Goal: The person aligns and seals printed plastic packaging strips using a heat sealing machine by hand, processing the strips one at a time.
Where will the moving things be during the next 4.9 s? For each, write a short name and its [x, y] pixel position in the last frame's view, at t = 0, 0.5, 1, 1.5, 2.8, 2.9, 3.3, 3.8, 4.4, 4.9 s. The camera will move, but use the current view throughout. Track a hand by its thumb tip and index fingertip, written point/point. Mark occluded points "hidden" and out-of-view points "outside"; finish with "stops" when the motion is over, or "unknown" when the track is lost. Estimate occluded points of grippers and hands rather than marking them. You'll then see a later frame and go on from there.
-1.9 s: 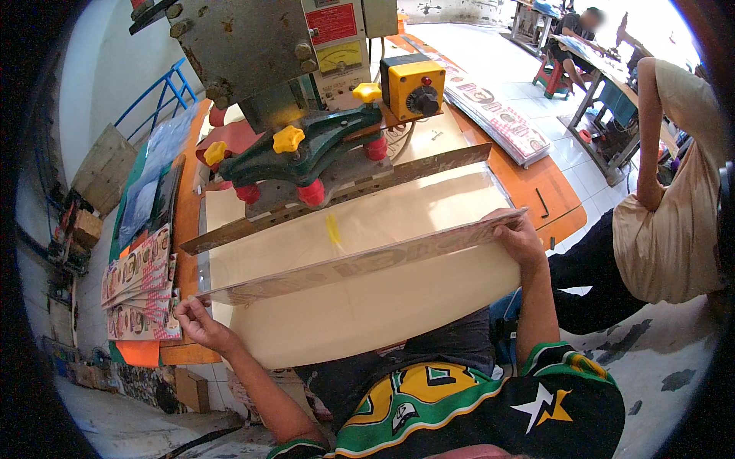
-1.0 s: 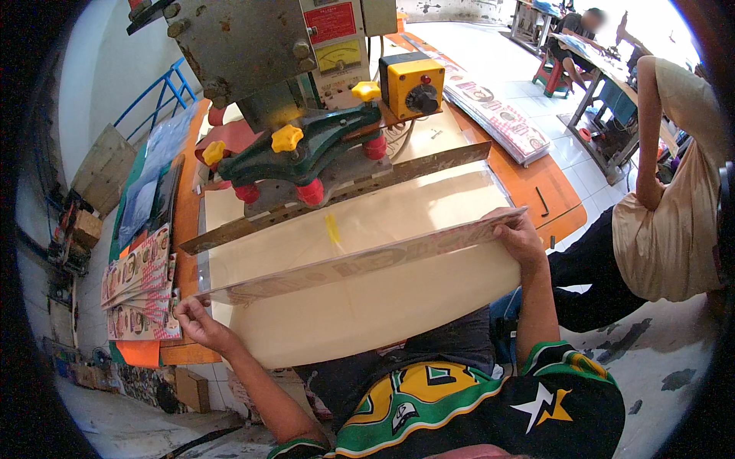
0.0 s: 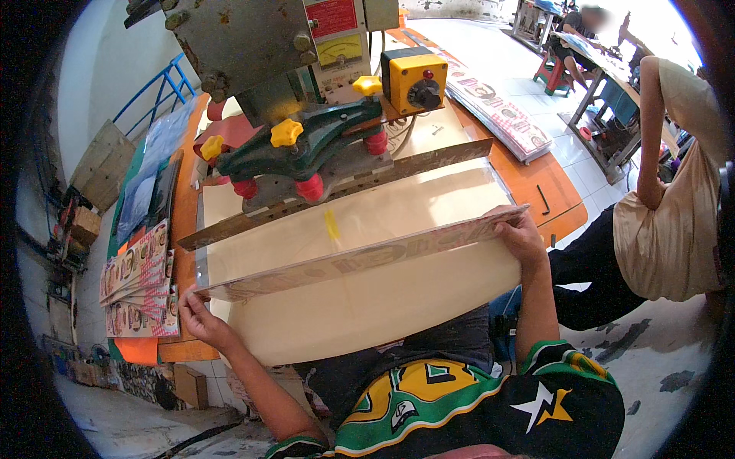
left hand: [190, 295]/[195, 287] [189, 297]/[193, 287] [187, 298]/[185, 284] [188, 297]/[182, 281] [189, 296]/[187, 281] [189, 296]/[187, 281] [188, 299]/[189, 297] stops

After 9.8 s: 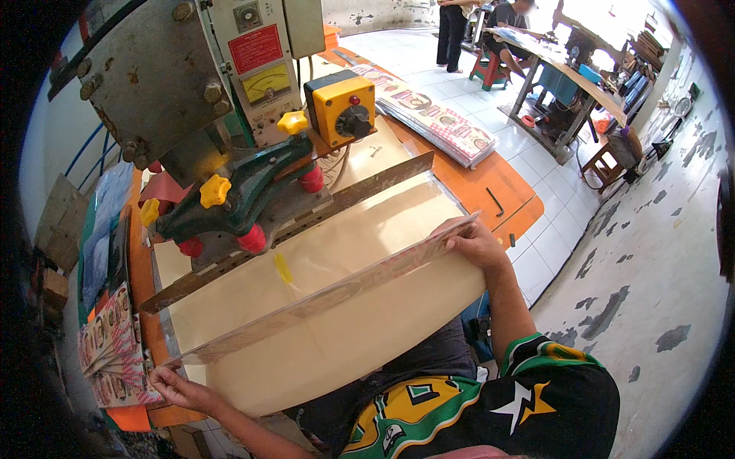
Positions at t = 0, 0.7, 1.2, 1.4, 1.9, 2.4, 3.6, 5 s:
left hand: [160, 372]/[167, 367] [158, 369]/[162, 359] [160, 368]/[167, 357] [164, 361]/[172, 350] [159, 367]/[162, 358] [161, 365]/[165, 361] [157, 380]/[160, 364] [159, 373]/[167, 366]
right hand: [448, 242]/[437, 233] [446, 242]/[437, 235] [444, 247]/[436, 224] stops

